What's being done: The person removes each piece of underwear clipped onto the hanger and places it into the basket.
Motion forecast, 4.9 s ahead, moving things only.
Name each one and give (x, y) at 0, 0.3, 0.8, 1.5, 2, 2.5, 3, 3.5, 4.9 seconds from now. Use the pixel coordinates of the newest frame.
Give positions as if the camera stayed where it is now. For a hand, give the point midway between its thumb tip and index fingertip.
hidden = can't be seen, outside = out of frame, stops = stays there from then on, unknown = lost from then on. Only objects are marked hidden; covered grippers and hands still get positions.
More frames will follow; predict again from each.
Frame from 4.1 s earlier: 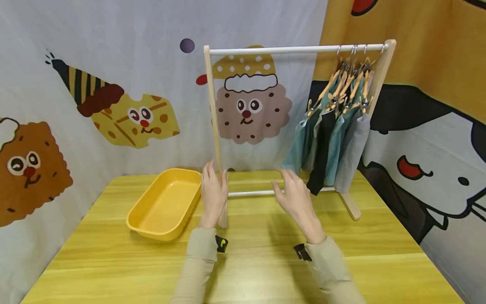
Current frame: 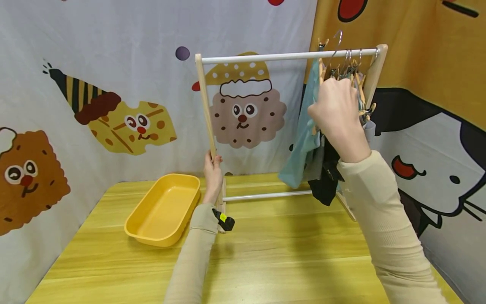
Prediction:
teal underwear: (303, 139) (304, 143) (300, 175) (303, 191) (302, 199) (303, 202) (299, 207) (294, 207) (284, 207)
wooden clip hanger: (322, 74) (313, 97) (288, 125) (287, 146) (288, 153) (286, 157) (286, 162) (286, 165) (283, 165)
left hand: (217, 152) (216, 152) (217, 152) (214, 152) (213, 147) (235, 139) (238, 149) (234, 152) (227, 156)
right hand: (327, 105) (331, 118) (313, 140) (318, 161) (323, 166) (325, 169) (326, 173) (324, 175) (319, 174)

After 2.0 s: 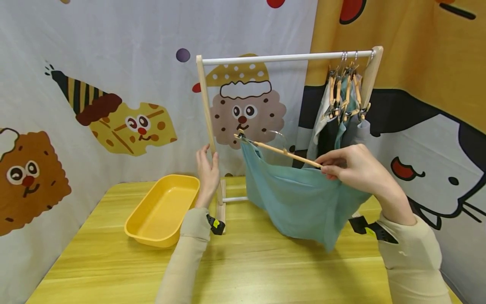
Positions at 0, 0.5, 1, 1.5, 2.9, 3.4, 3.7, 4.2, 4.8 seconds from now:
teal underwear: (301, 199) (303, 203) (298, 207) (294, 207) (284, 207) (324, 233) (317, 226) (317, 225) (314, 224)
wooden clip hanger: (287, 154) (286, 158) (286, 162) (285, 166) (283, 165) (282, 165) (282, 164) (276, 166) (268, 167)
left hand: (214, 148) (235, 139) (238, 150) (234, 152) (227, 156) (227, 155) (242, 151) (260, 163) (248, 168)
right hand: (322, 167) (325, 170) (326, 174) (323, 176) (318, 175) (318, 173) (316, 172) (311, 172) (317, 173)

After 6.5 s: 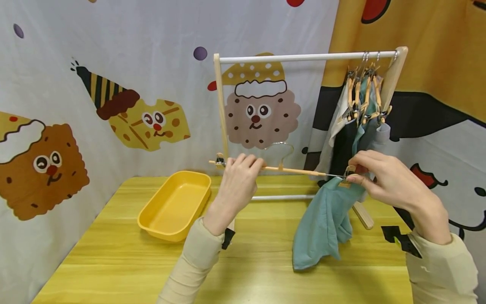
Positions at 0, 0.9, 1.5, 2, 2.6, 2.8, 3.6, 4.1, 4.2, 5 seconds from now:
teal underwear: (324, 222) (320, 242) (320, 242) (320, 242) (322, 243) (318, 242) (279, 214) (240, 187) (228, 179) (167, 170)
wooden clip hanger: (281, 169) (280, 169) (285, 170) (293, 161) (298, 156) (299, 153) (303, 140) (301, 138) (301, 139) (307, 150)
left hand: (258, 168) (260, 169) (269, 166) (306, 230) (305, 247) (298, 237) (264, 200) (222, 171) (208, 165) (144, 154)
right hand: (351, 176) (344, 174) (323, 176) (330, 171) (336, 168) (340, 166) (342, 152) (338, 149) (338, 152) (342, 164)

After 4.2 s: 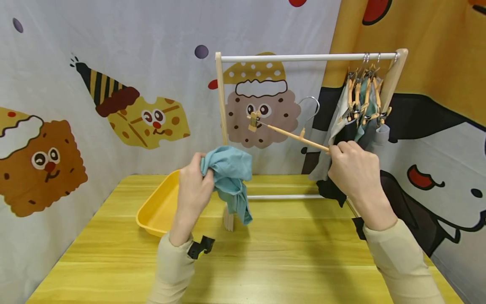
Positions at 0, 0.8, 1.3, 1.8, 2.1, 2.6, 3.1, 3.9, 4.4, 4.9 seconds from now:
teal underwear: (230, 177) (169, 169) (178, 187) (182, 204) (183, 203) (180, 206) stops
wooden clip hanger: (301, 139) (308, 150) (309, 153) (309, 155) (308, 155) (308, 155) (306, 151) (287, 110) (262, 90) (247, 98)
left hand: (209, 163) (145, 152) (159, 175) (179, 199) (180, 203) (210, 168) (229, 153) stops
right hand: (339, 152) (342, 164) (344, 168) (345, 170) (344, 170) (346, 171) (346, 167) (320, 119) (284, 100) (262, 108)

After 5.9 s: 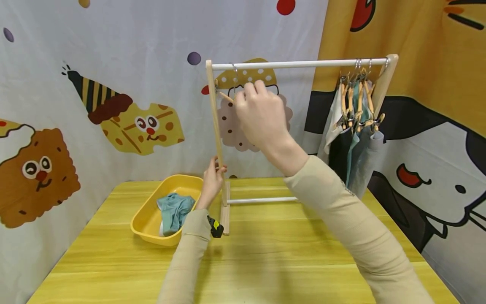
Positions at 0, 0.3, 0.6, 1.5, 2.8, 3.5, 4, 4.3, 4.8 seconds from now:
gray underwear with white waistband: (330, 133) (330, 133) (330, 133) (330, 133) (316, 150) (314, 151) (314, 150) (316, 151) hidden
wooden clip hanger: (343, 101) (343, 101) (343, 100) (341, 98) (335, 95) (336, 93) (335, 94) (333, 96) hidden
black underwear: (339, 156) (339, 156) (339, 156) (339, 156) (321, 171) (322, 170) (324, 177) (325, 184) hidden
wooden clip hanger: (350, 102) (350, 102) hidden hidden (344, 111) (346, 106) (349, 112) (348, 118) hidden
right hand: (247, 98) (285, 76) (335, 79) (350, 106) (340, 102) (342, 97) (344, 102) (342, 106) unknown

